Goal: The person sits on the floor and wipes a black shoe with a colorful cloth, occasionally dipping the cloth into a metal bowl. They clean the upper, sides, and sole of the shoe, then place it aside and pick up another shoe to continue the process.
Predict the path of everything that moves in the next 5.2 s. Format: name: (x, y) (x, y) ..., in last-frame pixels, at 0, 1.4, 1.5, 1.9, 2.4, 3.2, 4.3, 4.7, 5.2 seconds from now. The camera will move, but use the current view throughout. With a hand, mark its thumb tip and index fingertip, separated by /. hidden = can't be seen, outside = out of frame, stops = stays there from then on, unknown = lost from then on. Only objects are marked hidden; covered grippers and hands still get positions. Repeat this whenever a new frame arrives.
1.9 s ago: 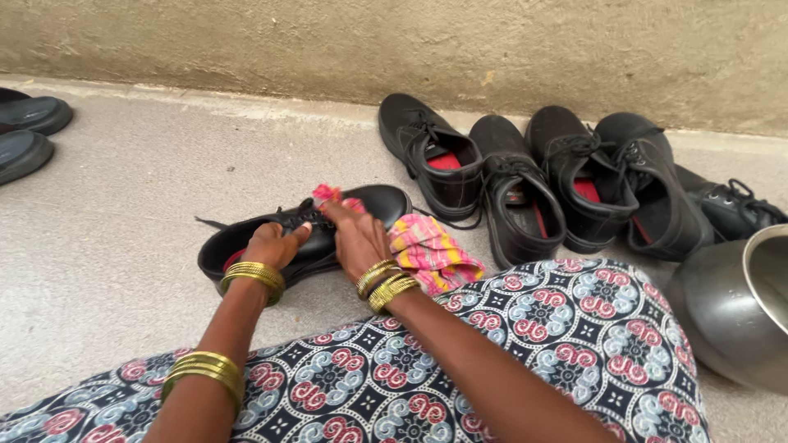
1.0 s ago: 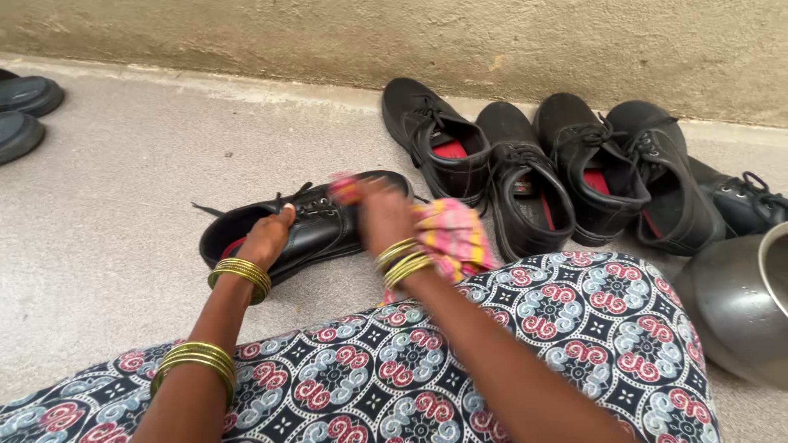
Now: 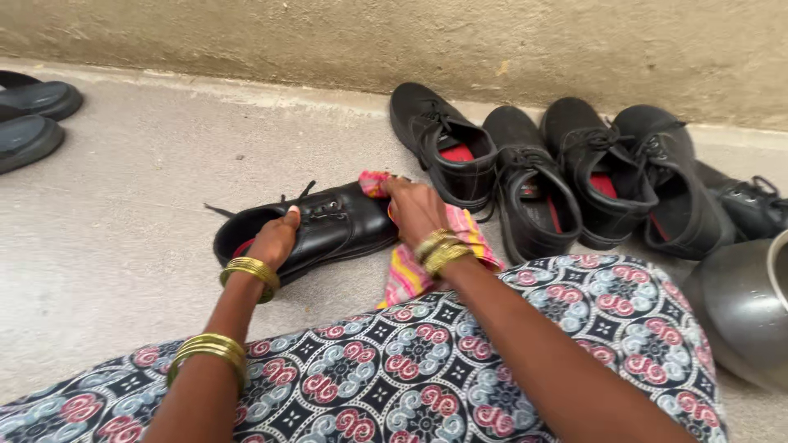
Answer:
pink and yellow striped cloth: (433, 249) (413, 239) (427, 238) (431, 240) (434, 248) (442, 243) (454, 238) (447, 243) (435, 244)
right hand: (390, 203)/(373, 191) (307, 212)/(290, 197) (330, 206)/(305, 197) (349, 220)/(325, 204) (358, 239)/(334, 222) (419, 206)/(397, 179) (387, 183)/(382, 182) (385, 223)/(362, 206) (347, 246)/(316, 235)

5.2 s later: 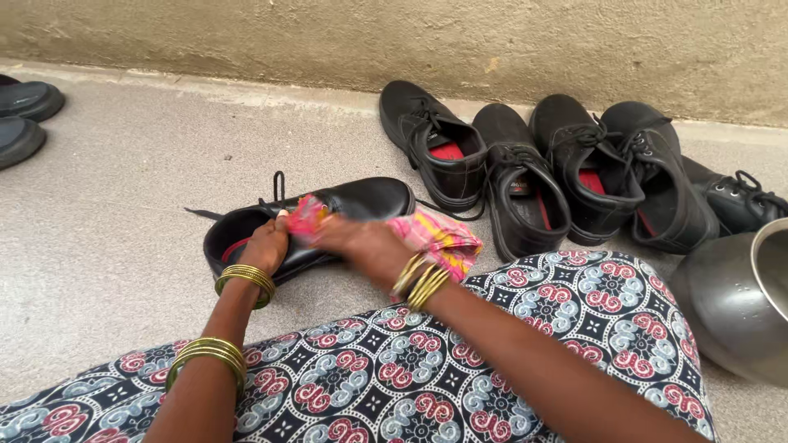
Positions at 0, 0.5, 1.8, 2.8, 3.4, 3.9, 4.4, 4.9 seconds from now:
black lace-up shoe: (308, 229) (306, 231) (304, 234) (309, 234) (340, 213) (342, 208) stops
pink and yellow striped cloth: (431, 242) (423, 244) (438, 237) (412, 237) (408, 246) (387, 256) stops
left hand: (283, 213)/(281, 224) (280, 212)/(283, 223) (284, 215)/(282, 232) (231, 230)/(223, 223) (275, 218)/(271, 212) (264, 209)/(281, 207) (202, 207)/(265, 192) (212, 204)/(261, 195)
right hand: (342, 245)/(311, 234) (333, 248)/(308, 242) (366, 196)/(346, 183) (401, 195)/(399, 179) (314, 254)/(305, 243) (300, 231)/(288, 226) (274, 251)/(252, 239) (300, 265)/(262, 264)

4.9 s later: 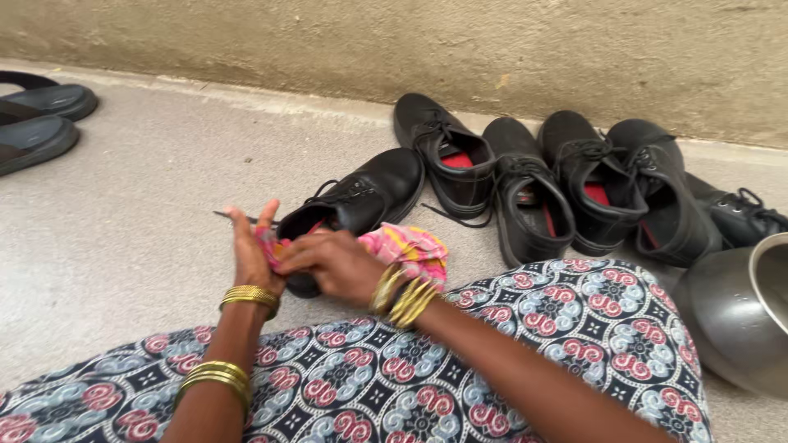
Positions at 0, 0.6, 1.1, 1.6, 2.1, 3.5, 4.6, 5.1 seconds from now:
black lace-up shoe: (348, 212) (350, 209) (352, 214) (356, 212) (356, 204) (336, 215) (329, 235) (329, 235)
pink and yellow striped cloth: (400, 255) (397, 254) (413, 249) (411, 249) (409, 243) (398, 227) (702, 434) (720, 434)
left hand: (231, 208)/(276, 200) (234, 210)/(292, 205) (266, 207)/(307, 207) (303, 214)/(307, 202) (362, 254)/(337, 234) (328, 216)/(314, 198) (734, 269)/(736, 270) (689, 270)/(718, 250)
right hand: (314, 267)/(278, 266) (290, 234)/(298, 225) (314, 219)/(319, 211) (347, 256)/(326, 252) (422, 189)/(417, 189) (415, 163)/(408, 133) (676, 286)/(678, 287) (705, 311)/(681, 299)

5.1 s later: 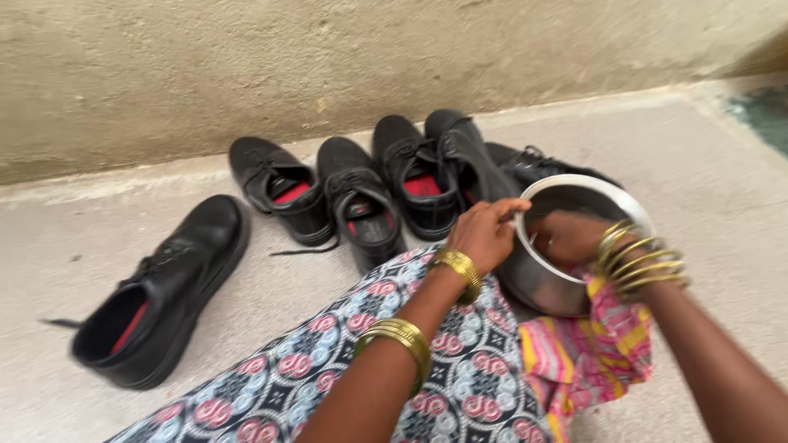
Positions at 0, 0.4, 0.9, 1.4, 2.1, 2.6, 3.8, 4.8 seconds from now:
pink and yellow striped cloth: (586, 353) (576, 352) (581, 354) (580, 353) (579, 335) (580, 327) (571, 334) (566, 327)
left hand: (509, 225)/(526, 202) (538, 233)/(529, 199) (537, 233)/(533, 201) (535, 233)/(532, 204) (520, 225)/(522, 200) stops
right hand: (552, 252)/(536, 246) (536, 243)/(525, 235) (540, 244)/(541, 233) (533, 250)/(523, 231) (553, 194)/(562, 215) (555, 214)/(563, 201) (564, 183)/(572, 189) (582, 198)/(567, 177)

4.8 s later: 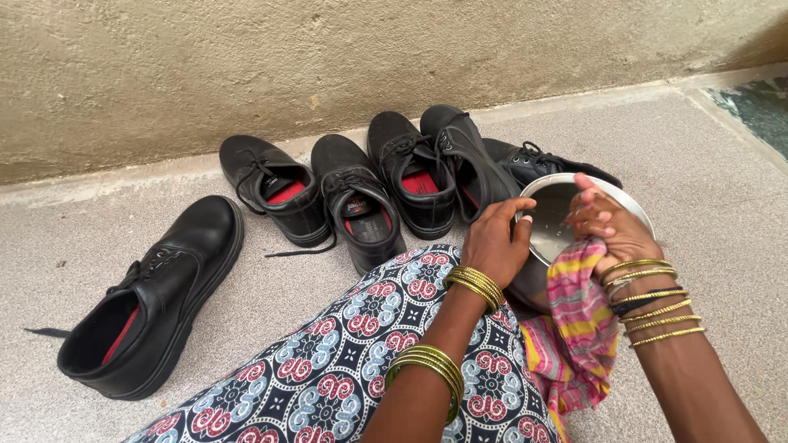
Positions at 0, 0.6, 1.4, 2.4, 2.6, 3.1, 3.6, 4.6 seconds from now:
black lace-up shoe: (154, 299) (154, 299) (154, 299) (154, 299) (154, 299) (154, 299) (154, 299) (160, 279)
pink and yellow striped cloth: (575, 325) (571, 326) (579, 308) (558, 329) (555, 327) (563, 327) (569, 328) (423, 266)
left hand: (528, 220)/(530, 202) (525, 219)/(532, 203) (524, 221)/(527, 204) (520, 226)/(525, 206) (521, 224)/(517, 202) (519, 225)/(517, 199) (522, 207)/(511, 177) (209, 259)/(181, 238)
right hand: (590, 196)/(575, 175) (612, 203)/(607, 199) (620, 186)/(600, 175) (597, 200)/(603, 210) (590, 200)/(597, 211) (594, 183)/(595, 203) (599, 179)/(593, 202) (335, 143)/(340, 115)

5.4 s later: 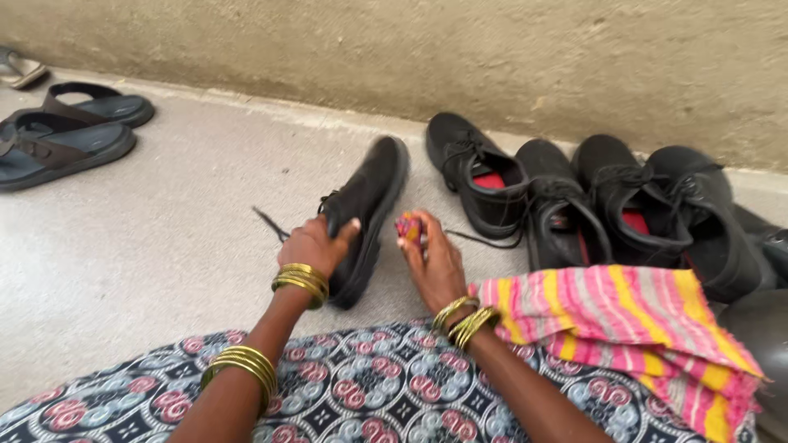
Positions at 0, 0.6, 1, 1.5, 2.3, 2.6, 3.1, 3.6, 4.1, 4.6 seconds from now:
black lace-up shoe: (361, 219) (342, 221) (341, 219) (344, 217) (339, 213) stops
pink and yellow striped cloth: (609, 326) (607, 320) (561, 286) (572, 291) (565, 291) (567, 288) (563, 289) (534, 276) (521, 245) (505, 241)
left hand: (354, 228)/(325, 232) (331, 232)/(325, 244) (334, 233)/(327, 242) (342, 229)/(328, 237) (341, 224)/(328, 228) (343, 223)/(330, 228) (343, 220)/(332, 225) (338, 224)/(331, 229) stops
right hand: (402, 242)/(416, 211) (376, 250)/(371, 219) (376, 209)/(349, 195) (375, 229)/(371, 225) (368, 250)/(352, 239) (353, 236)/(355, 228) (371, 264)/(351, 253) (370, 268)/(344, 258) (361, 186)/(346, 179) (349, 174)/(345, 174)

